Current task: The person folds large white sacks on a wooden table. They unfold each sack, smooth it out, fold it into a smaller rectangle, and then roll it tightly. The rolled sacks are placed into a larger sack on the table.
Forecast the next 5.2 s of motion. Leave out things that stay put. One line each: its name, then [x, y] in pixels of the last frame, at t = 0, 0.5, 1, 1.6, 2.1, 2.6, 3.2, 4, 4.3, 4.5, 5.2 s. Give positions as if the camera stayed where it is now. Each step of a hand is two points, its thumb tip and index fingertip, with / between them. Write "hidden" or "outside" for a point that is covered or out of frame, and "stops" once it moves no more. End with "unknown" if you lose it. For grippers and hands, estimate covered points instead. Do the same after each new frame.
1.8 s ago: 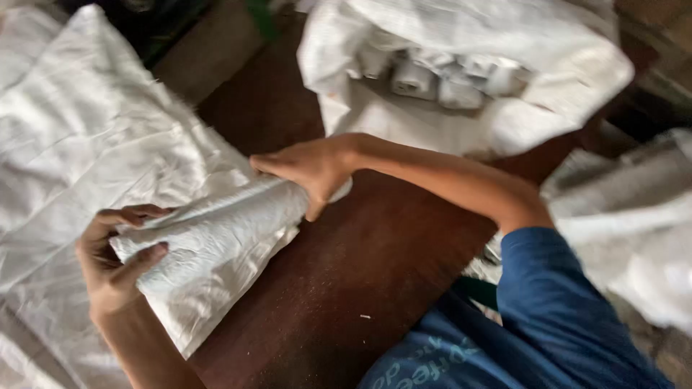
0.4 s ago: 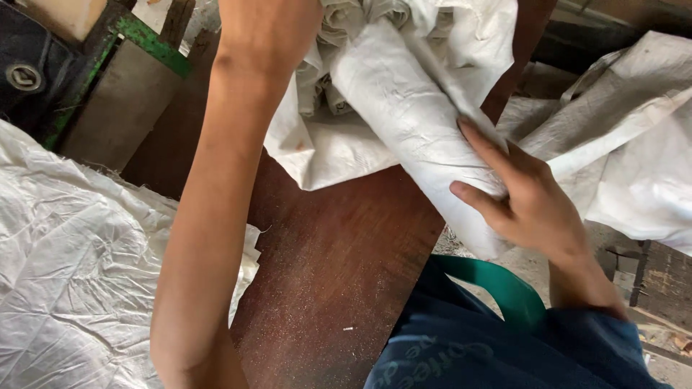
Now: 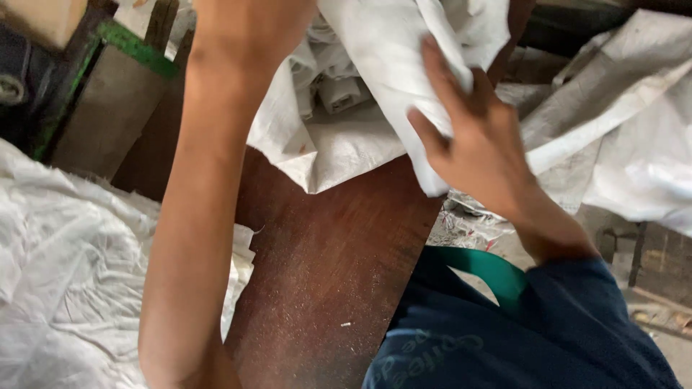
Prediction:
rolled white sack: [395, 70] [376, 40] [361, 15] hidden hidden hidden hidden hidden hidden hidden hidden
plain white woven sack: [65, 281] [65, 281] [65, 281] [65, 281] [65, 281] [87, 333] [78, 346] [66, 344] [63, 355] [45, 382] outside
large rust-stained white sack: hidden [367, 99] [358, 106] [238, 179] stops

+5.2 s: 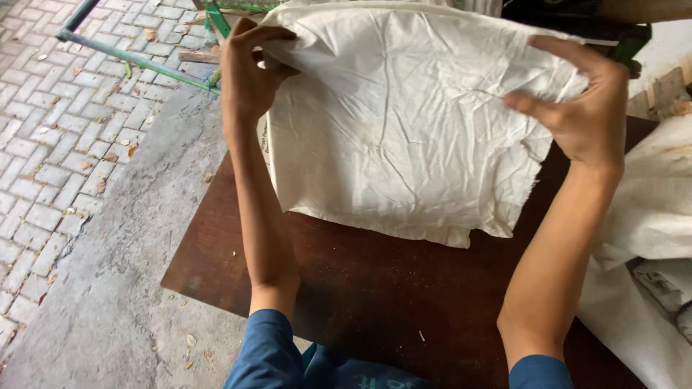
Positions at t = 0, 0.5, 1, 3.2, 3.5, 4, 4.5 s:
plain white woven sack: [411, 119] [409, 122] [403, 125] [418, 144] [420, 100] [395, 79] [406, 102]
left hand: [304, 71]/[295, 32] [305, 56]/[287, 14] [300, 35]/[285, 14] [372, 87]/[334, 18] [343, 82]/[270, 7] [284, 80]/[267, 42] [356, 79]/[340, 23]
right hand: [500, 99]/[535, 42] [521, 92]/[542, 75] [528, 112]/[557, 79] unknown

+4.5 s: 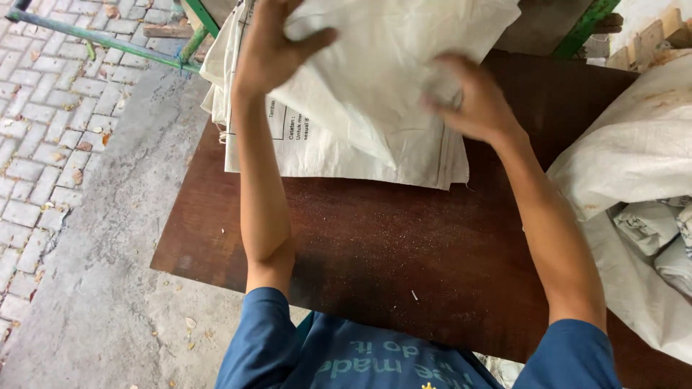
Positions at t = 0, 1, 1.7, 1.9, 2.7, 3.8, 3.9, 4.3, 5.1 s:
plain white woven sack: [389, 65] [405, 75] [445, 102] [445, 102] [432, 116] [410, 130] [408, 125] [436, 120] [506, 148]
left hand: [335, 43]/outside [464, 132]/[484, 86] [343, 35]/[322, 25] [324, 27]/[314, 40] [314, 80]/[293, 83] [288, 99]/[279, 71] [291, 91]/[283, 73] [380, 55]/[380, 24] [510, 151]/[532, 108]
right hand: [419, 120]/[423, 67] [500, 67]/[508, 31] [557, 107]/[629, 63] [567, 104]/[654, 56] [561, 116]/[591, 78] [522, 130]/[563, 95] [493, 130]/[521, 93] [433, 151]/[430, 120] [457, 209]/[461, 196]

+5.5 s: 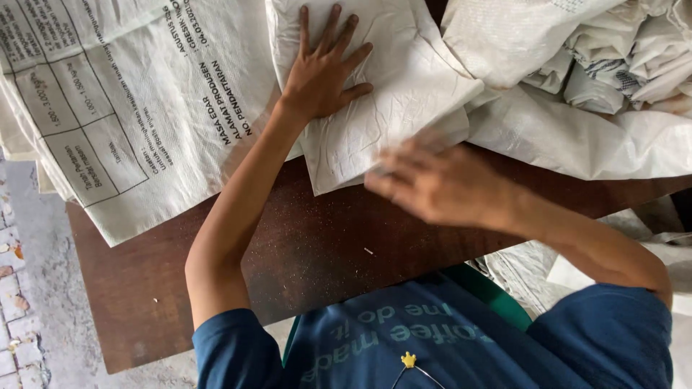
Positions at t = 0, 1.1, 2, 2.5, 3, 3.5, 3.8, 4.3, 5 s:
plain white woven sack: [378, 92] [354, 74] [346, 98] [344, 97] [352, 93] [347, 102] [356, 100] [359, 102] [351, 97]
left hand: [374, 87]/[370, 43] [303, 176]/[321, 152] [284, 163]/[272, 150] [282, 156]/[253, 119] [294, 176]/[290, 127] [294, 177]/[299, 144] [299, 172]/[324, 132] [340, 160]/[331, 93] [339, 150]/[329, 87]
right hand: [392, 194]/[372, 176] [407, 148]/[388, 130] [385, 130]/[378, 123] [390, 163]/[364, 130] [381, 164]/[373, 136] [392, 189]/[380, 137] [382, 169]/[374, 140] [372, 137]/[375, 99] [376, 132]/[358, 101]

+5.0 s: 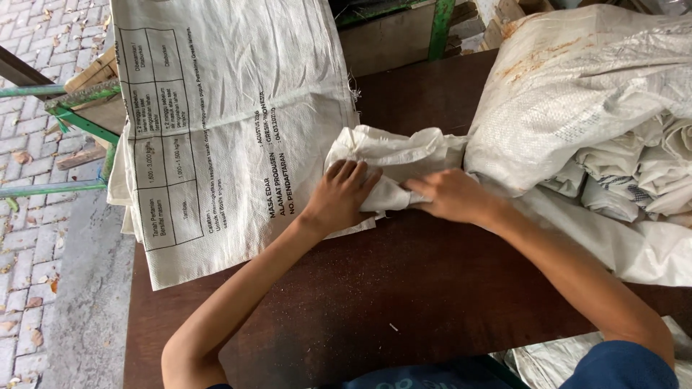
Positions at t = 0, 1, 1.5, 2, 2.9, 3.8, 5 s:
plain white woven sack: [395, 175] [391, 175] [398, 176] [426, 199] [650, 297] [665, 222] [642, 223]
large rust-stained white sack: [589, 135] [589, 135] [589, 135] [589, 135] outside [689, 196] [650, 197]
left hand: [378, 217]/[378, 166] [396, 172]/[377, 135] [384, 198]/[367, 161] [388, 200]/[402, 161] outside/[654, 140] outside [656, 121]/outside
right hand: [412, 206]/[400, 179] [403, 216]/[400, 146] [408, 214]/[402, 147] [438, 233]/[434, 160] [650, 362]/[678, 334] [644, 287]/outside [683, 271]/[677, 252]

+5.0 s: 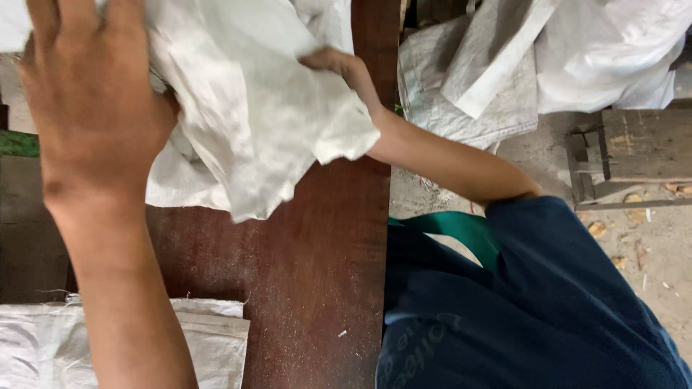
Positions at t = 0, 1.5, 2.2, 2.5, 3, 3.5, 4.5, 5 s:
plain white woven sack: [259, 97] [278, 100] [268, 78] [290, 61] [240, 87] [188, 61] hidden hidden
large rust-stained white sack: [184, 130] [205, 150] [222, 145] [229, 134] [203, 148] [199, 134] [155, 137] [170, 141]
left hand: [122, 68]/[121, 2] [156, 94]/[164, 71] [136, 103]/[141, 91] [116, 112]/[121, 103] [115, 80]/[139, 67] [66, 65]/[101, 22] [100, 59]/[109, 32] [133, 70]/[143, 71]
right hand: [310, 86]/[297, 79] [284, 93]/[266, 65] [297, 37]/[281, 46] [299, 69]/[292, 41] [244, 87]/[245, 44] [243, 118]/[240, 97] [139, 37]/[131, 44] unknown

